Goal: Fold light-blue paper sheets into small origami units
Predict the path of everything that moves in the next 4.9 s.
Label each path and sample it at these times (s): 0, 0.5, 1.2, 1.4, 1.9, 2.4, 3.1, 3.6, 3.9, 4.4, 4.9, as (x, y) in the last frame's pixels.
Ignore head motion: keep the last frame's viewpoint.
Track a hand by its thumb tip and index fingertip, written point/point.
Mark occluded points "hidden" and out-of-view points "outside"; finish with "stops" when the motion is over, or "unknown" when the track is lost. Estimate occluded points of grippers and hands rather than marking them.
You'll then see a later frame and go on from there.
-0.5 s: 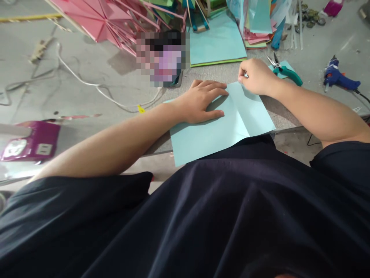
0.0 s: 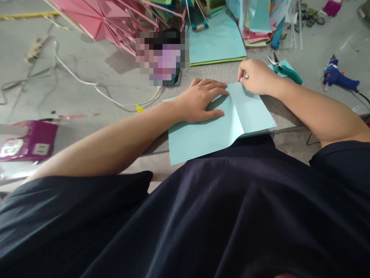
light-blue paper sheet: (223, 124) (221, 122) (220, 113) (219, 114) (220, 111) (218, 112) (218, 107) (216, 107) (215, 106) (214, 106) (212, 105)
left hand: (224, 114)/(230, 97) (221, 111)/(231, 101) (219, 116)/(227, 96) (217, 110)/(227, 100) (218, 112)/(230, 99) (220, 116)/(230, 98) (219, 111)/(230, 101) (219, 114)/(227, 97) (216, 106)/(228, 98) (222, 114)/(227, 100) (222, 115)/(227, 97)
right hand: (234, 84)/(240, 82) (244, 81)/(242, 78) (238, 85)/(238, 76) (239, 84)/(238, 75) (242, 83)/(243, 82) (237, 86)/(240, 84) (240, 88)/(243, 85) (238, 87)/(242, 81) (237, 86)/(241, 82) (243, 83)/(242, 85) (243, 87)/(242, 86)

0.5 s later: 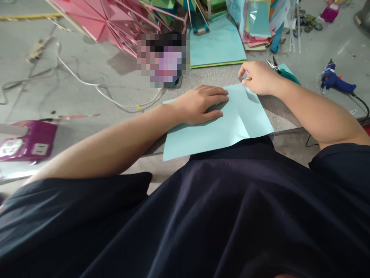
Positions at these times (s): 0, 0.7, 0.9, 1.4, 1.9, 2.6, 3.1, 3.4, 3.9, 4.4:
light-blue paper sheet: (221, 124) (220, 114) (219, 116) (220, 113) (218, 114) (218, 109) (216, 109) (215, 108) (214, 108) (212, 107)
right hand: (244, 84)/(242, 81) (238, 88)/(239, 79) (239, 87)/(238, 78) (242, 86)/(243, 84) (237, 88)/(240, 86) (240, 90)/(243, 87) (238, 89)/(242, 84) (237, 89)/(241, 84) (243, 86)/(242, 88) (243, 89)/(242, 89)

